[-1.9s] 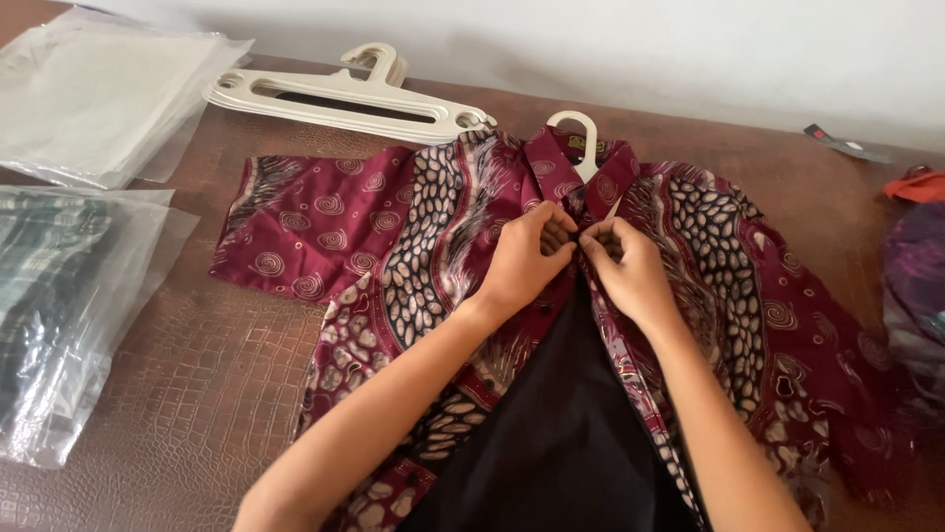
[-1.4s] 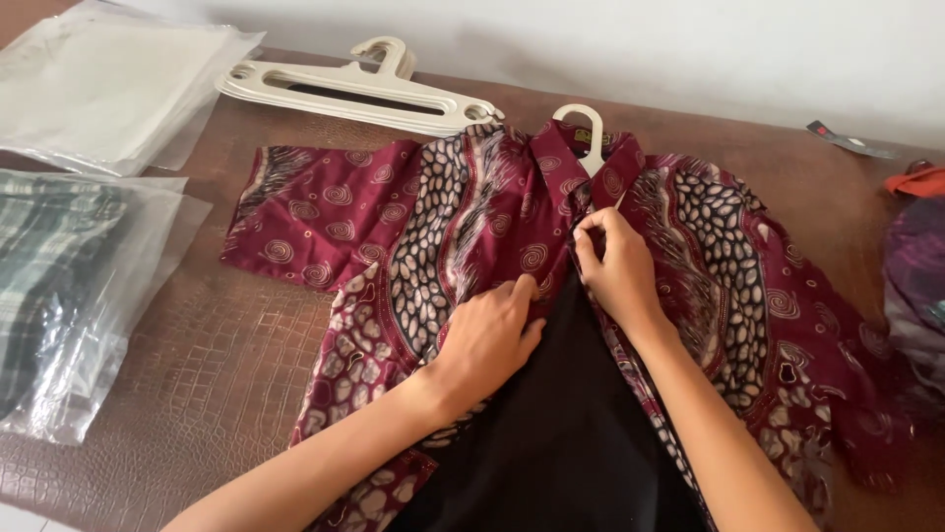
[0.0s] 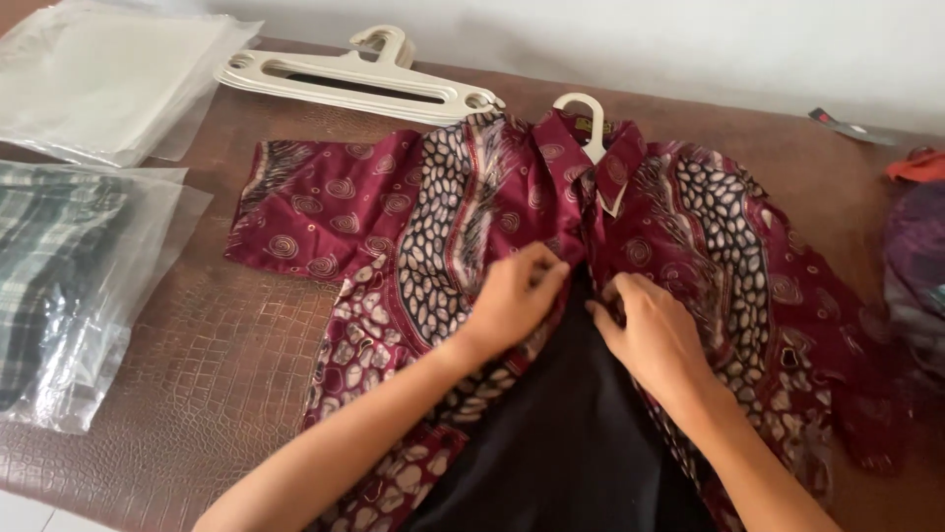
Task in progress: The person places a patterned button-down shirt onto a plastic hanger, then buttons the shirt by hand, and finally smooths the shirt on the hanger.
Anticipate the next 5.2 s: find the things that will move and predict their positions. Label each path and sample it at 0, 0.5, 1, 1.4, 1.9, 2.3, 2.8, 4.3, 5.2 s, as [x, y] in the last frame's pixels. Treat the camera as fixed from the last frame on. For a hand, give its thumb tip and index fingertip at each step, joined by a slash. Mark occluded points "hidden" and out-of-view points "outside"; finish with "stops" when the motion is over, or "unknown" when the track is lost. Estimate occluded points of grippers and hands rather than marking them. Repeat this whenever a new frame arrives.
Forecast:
maroon patterned button-down shirt: [579, 299] [576, 303] [570, 292] [569, 284] stops
left hand: [563, 267]/[555, 267] [576, 282]/[571, 283] [573, 282]/[559, 284] [562, 269]/[559, 273] [560, 271]/[548, 276] [561, 271]/[553, 272] stops
right hand: [594, 306]/[615, 300] [609, 294]/[608, 298] [572, 261]/[581, 264] [582, 275]/[580, 274] [591, 263]/[592, 265] [576, 274]/[578, 266] [577, 271]/[579, 267] [585, 276]/[573, 270] [569, 280]/[576, 270]

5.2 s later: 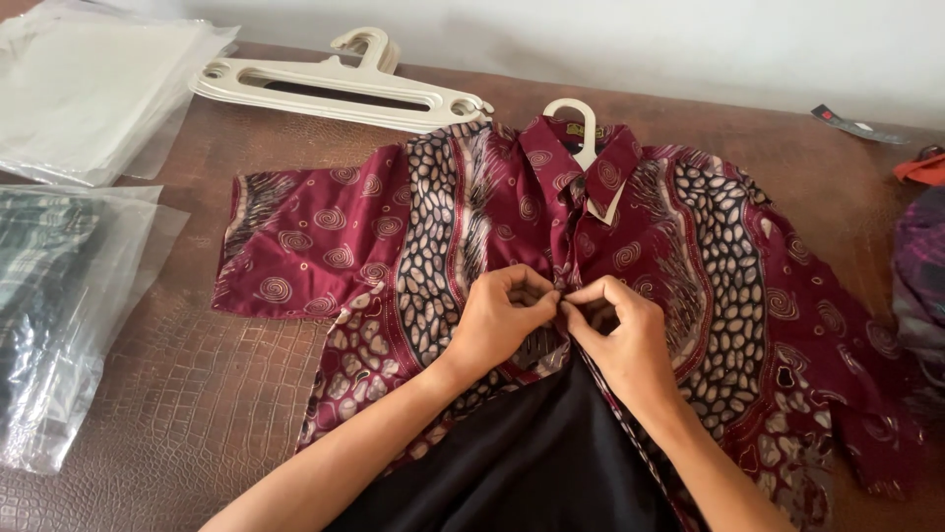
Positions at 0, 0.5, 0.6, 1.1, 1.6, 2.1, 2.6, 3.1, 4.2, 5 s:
maroon patterned button-down shirt: [561, 307] [566, 307] [566, 307] [567, 316] [569, 321] [577, 332] [562, 342] [572, 352] [574, 348] [578, 338]
left hand: [556, 296]/[554, 297] [560, 298]/[556, 295] [563, 299]/[557, 294] [552, 351]/[543, 345] [558, 377]/[549, 370] [601, 385]/[593, 389] [589, 419]/[578, 410] [559, 318]/[553, 319] [601, 246]/[605, 210] [599, 268]/[608, 234]
right hand: [565, 308]/[573, 298] [574, 304]/[571, 302] [576, 307]/[570, 310] [590, 291]/[591, 293] [591, 291]/[595, 286] [579, 288]/[588, 280] [585, 374]/[570, 312] [580, 364]/[579, 325] [573, 397]/[555, 342] [547, 459]/[554, 387]

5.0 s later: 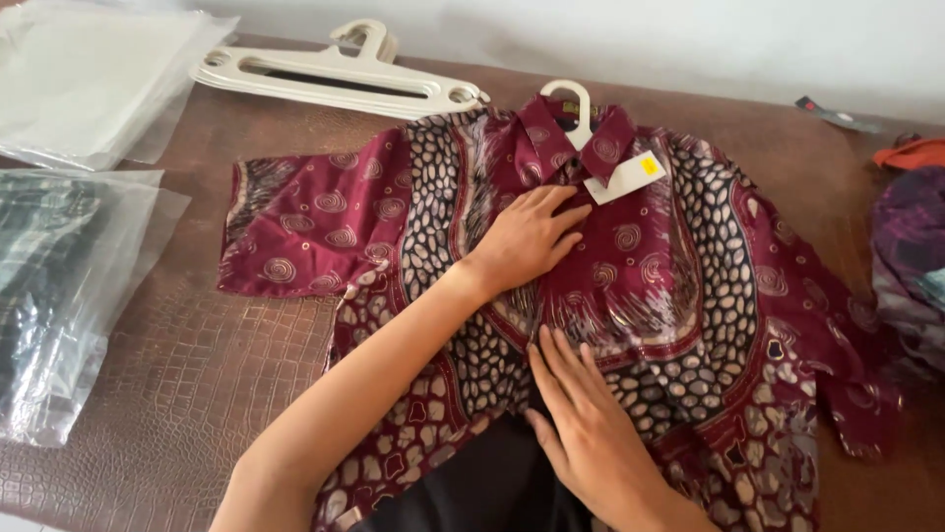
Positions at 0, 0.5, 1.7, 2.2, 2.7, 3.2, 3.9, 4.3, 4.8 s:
left hand: [578, 238]/[586, 207] [577, 234]/[587, 205] [552, 427]/[544, 376] [562, 461]/[539, 432] [561, 353]/[547, 340] [564, 340]/[557, 326] [557, 357]/[563, 336] [554, 354]/[561, 341] [560, 344]/[551, 343]
right hand: [529, 413]/[535, 346] [485, 466]/[505, 389] [586, 382]/[579, 364] [590, 370]/[584, 370] [579, 350]/[579, 364] [589, 348]/[589, 361] [598, 336]/[590, 343] [594, 348]/[590, 351] [586, 353]/[594, 350]

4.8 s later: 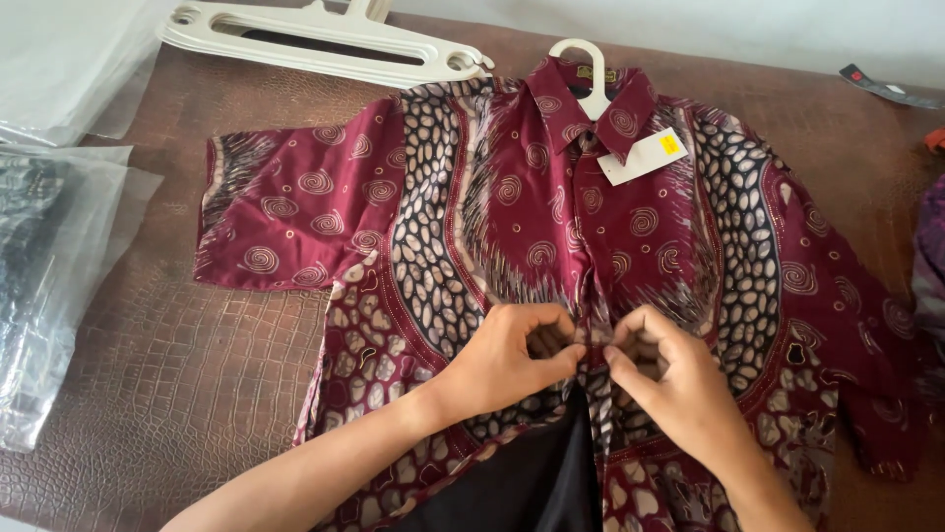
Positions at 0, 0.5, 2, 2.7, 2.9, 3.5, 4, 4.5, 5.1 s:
right hand: [606, 360]/[615, 357] [592, 367]/[591, 356] [611, 353]/[598, 349] [594, 362]/[598, 346] [586, 360]/[594, 348] [597, 356]/[597, 356] [600, 349]/[595, 350] [603, 350]/[597, 357] [602, 371]/[601, 338]

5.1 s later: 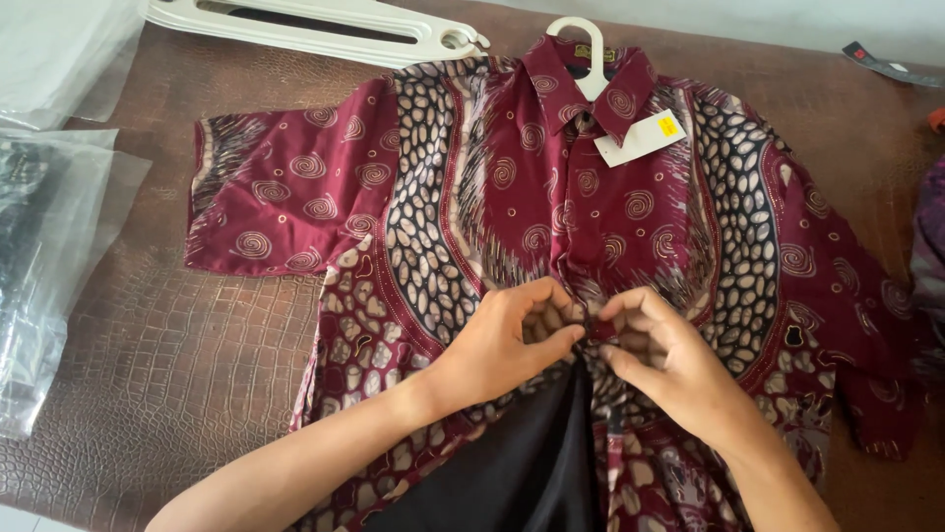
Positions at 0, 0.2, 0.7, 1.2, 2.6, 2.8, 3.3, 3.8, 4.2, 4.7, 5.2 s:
left hand: [580, 331]/[570, 321] [572, 357]/[553, 352] [562, 402]/[538, 389] [555, 405]/[553, 389] [551, 376]/[564, 344] [553, 370]/[560, 341] [539, 383]/[574, 357] [547, 415]/[573, 359] [571, 405]/[565, 381] [558, 426]/[572, 407] [570, 384]/[586, 374]
right hand: [602, 356]/[601, 323] [617, 339]/[622, 327] [607, 354]/[600, 350] [596, 356]/[611, 368] [612, 334]/[606, 336] [612, 351]/[624, 348] [604, 384]/[611, 390] [629, 376]/[622, 377] [651, 364]/[655, 362] [637, 379]/[640, 384] [624, 368]/[615, 341]

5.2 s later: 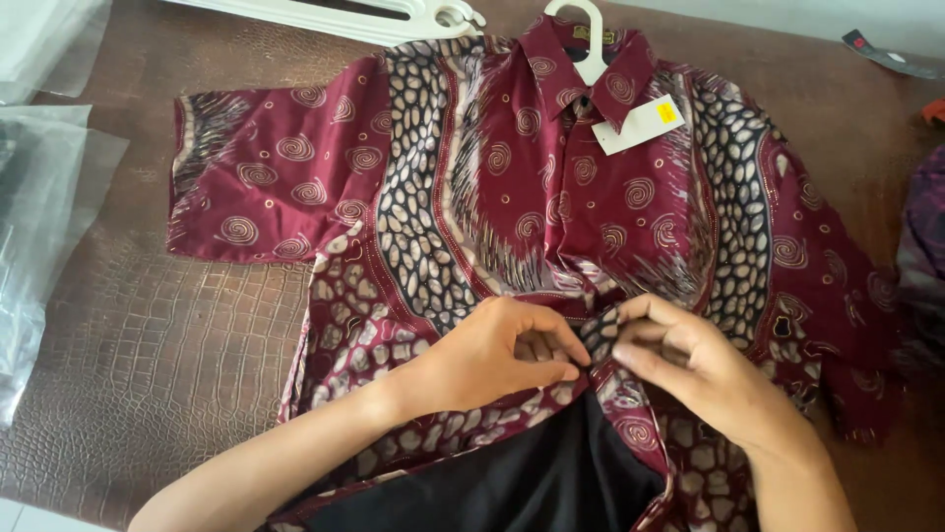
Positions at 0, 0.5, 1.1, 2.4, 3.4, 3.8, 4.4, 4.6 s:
maroon patterned button-down shirt: [579, 290] [579, 288] [579, 287] [578, 291] [570, 296] [573, 277] [573, 254] [574, 263]
left hand: [568, 371]/[584, 360] [572, 355]/[581, 346] [573, 413]/[574, 407] [572, 396]/[575, 380] [592, 263]/[599, 191] [626, 218]/[606, 130] [634, 181]/[610, 108] [634, 183]/[615, 108]
right hand: [620, 354]/[611, 328] [615, 374]/[601, 327] [620, 360]/[615, 318] [613, 361]/[628, 348] [560, 371]/[565, 359] [558, 355]/[569, 349] [555, 323]/[566, 319] [557, 338]/[568, 333]

